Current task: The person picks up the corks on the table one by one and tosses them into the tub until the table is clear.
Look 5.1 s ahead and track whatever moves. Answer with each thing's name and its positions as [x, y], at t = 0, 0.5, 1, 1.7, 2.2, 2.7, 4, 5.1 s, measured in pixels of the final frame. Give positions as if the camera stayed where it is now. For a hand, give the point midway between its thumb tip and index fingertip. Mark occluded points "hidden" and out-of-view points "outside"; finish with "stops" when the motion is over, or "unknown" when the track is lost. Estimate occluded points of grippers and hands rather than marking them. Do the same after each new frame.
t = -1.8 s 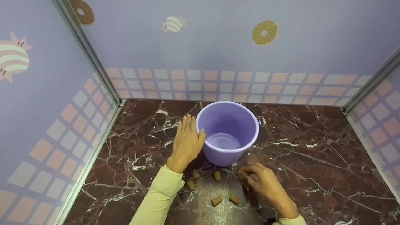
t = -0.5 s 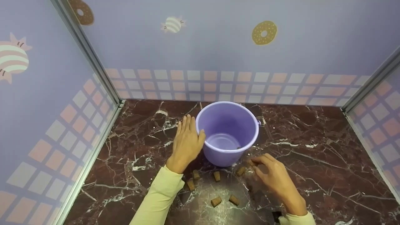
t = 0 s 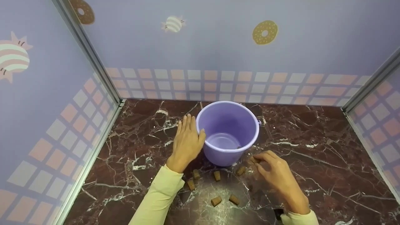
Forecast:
small brown cork: [253, 160] [255, 155] [254, 151] [255, 148] [257, 146] [254, 140] [243, 132] hidden
right hand: [253, 159] [254, 154] [254, 150] [256, 147] [256, 144] [253, 140] [242, 131] [241, 132]

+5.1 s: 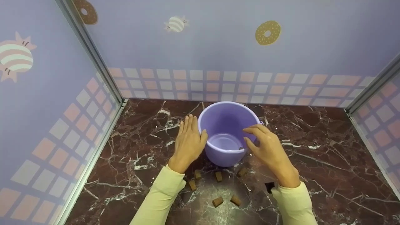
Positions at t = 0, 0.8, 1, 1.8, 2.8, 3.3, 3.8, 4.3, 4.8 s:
right hand: [243, 133] [250, 137] [252, 138] [256, 145] [250, 155] [246, 158] [244, 162] [242, 165] [240, 167]

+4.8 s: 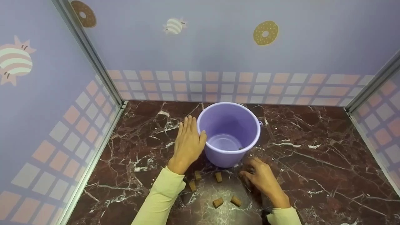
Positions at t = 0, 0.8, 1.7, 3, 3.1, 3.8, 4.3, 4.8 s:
small brown cork: [242, 173] [242, 172] [244, 171] [255, 161] [255, 160] [258, 152] [260, 146] [258, 141]
right hand: [240, 167] [238, 170] [240, 168] [251, 159] [250, 158] [256, 149] [257, 143] [256, 139]

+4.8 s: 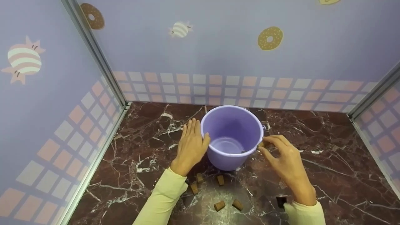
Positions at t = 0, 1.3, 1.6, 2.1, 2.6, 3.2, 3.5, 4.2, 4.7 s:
small brown cork: [261, 144] [249, 140] [247, 140] [245, 140] [243, 149] stops
right hand: [259, 142] [247, 138] [244, 137] [243, 138] [243, 138] [251, 133] [253, 130] [256, 122] [256, 123]

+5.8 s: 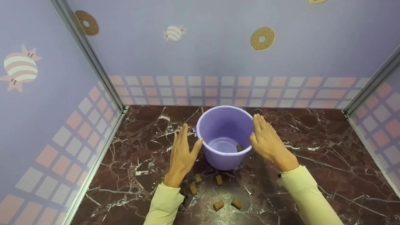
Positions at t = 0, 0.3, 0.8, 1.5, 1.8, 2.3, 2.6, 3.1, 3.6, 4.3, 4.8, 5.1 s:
left hand: [191, 129] [189, 134] [183, 147] [189, 168] [190, 173] [192, 183] [194, 185] [194, 187] [194, 187] [194, 186] [195, 183] [195, 181]

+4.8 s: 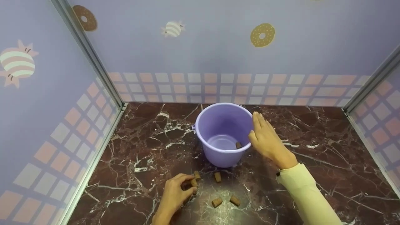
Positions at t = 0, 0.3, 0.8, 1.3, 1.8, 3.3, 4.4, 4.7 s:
small brown cork: [194, 182] [195, 181] [195, 177] [195, 171] [198, 166] [205, 150] [209, 133] [211, 132]
left hand: [193, 180] [194, 178] [194, 173] [195, 169] [197, 164] [204, 148] [208, 131] [210, 129]

